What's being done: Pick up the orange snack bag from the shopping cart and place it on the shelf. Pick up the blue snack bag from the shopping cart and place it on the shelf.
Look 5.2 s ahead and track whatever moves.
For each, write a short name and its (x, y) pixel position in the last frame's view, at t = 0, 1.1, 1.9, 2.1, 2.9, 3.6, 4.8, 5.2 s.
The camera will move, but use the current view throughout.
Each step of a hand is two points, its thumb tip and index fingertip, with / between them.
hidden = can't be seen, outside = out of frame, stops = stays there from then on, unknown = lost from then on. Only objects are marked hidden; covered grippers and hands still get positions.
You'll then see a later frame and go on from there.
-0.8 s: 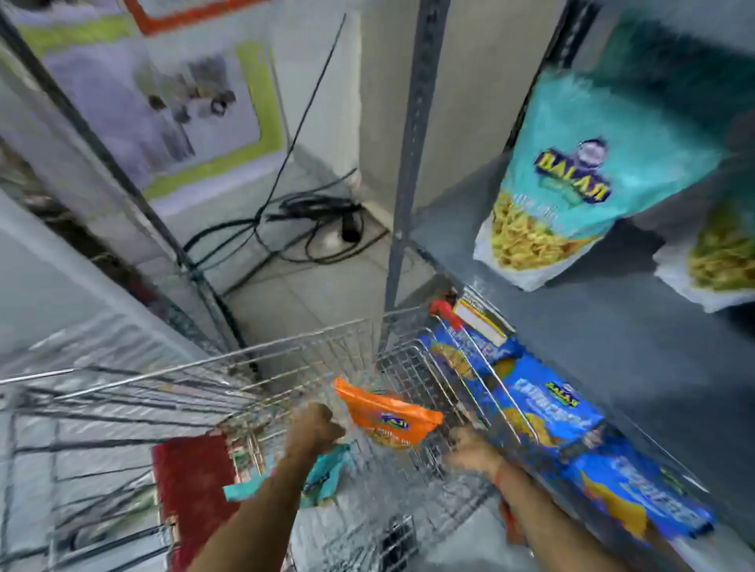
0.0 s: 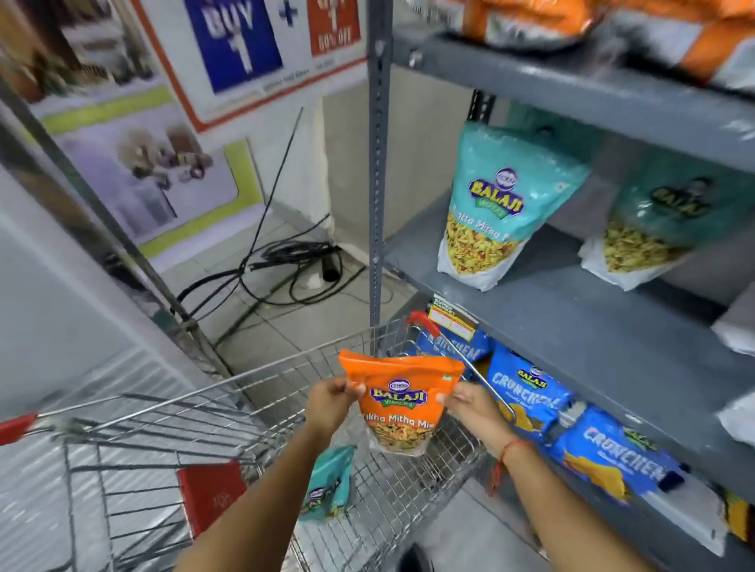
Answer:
orange Balaji Tikha Mitha Mix snack bag: (401, 401) hidden outside outside outside hidden hidden hidden
teal-blue Balaji Khatta Mitha Mix snack bag: (327, 484) (327, 484) (327, 484) (327, 484) (327, 484) (327, 484) (352, 433) (486, 313)

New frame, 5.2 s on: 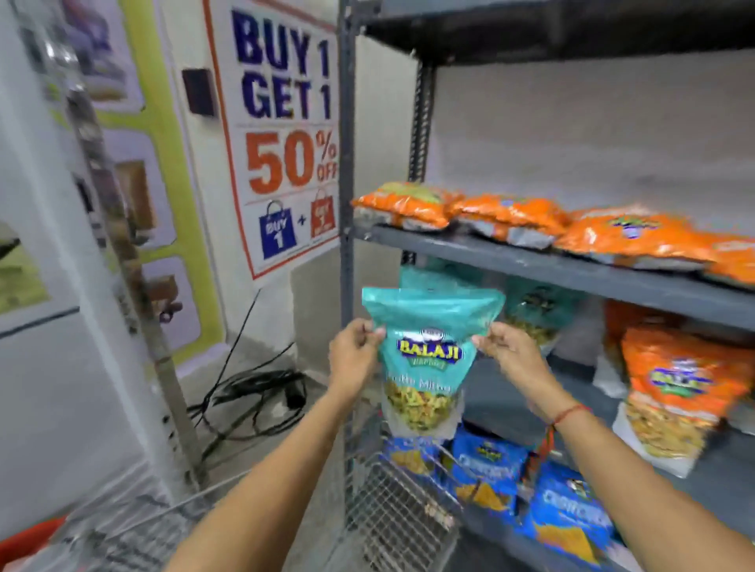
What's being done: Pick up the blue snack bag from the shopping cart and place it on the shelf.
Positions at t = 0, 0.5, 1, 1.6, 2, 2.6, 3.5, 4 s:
teal-blue Balaji Khatta Mitha Mix snack bag: (427, 361) (567, 264) (559, 318) (535, 349) (535, 351) (521, 357) (530, 353) (530, 353)
left hand: (383, 333)/(379, 342) (504, 204)/(501, 211) (507, 270)/(505, 274) (505, 326)/(506, 327) (516, 345)/(505, 338) (505, 397)/(492, 372) (723, 431)/(690, 387) outside
right hand: (472, 340)/(485, 350) (641, 211)/(626, 216) (617, 291)/(625, 302) (571, 348)/(564, 348) (553, 360)/(560, 349) (518, 405)/(526, 387) (747, 446)/outside outside

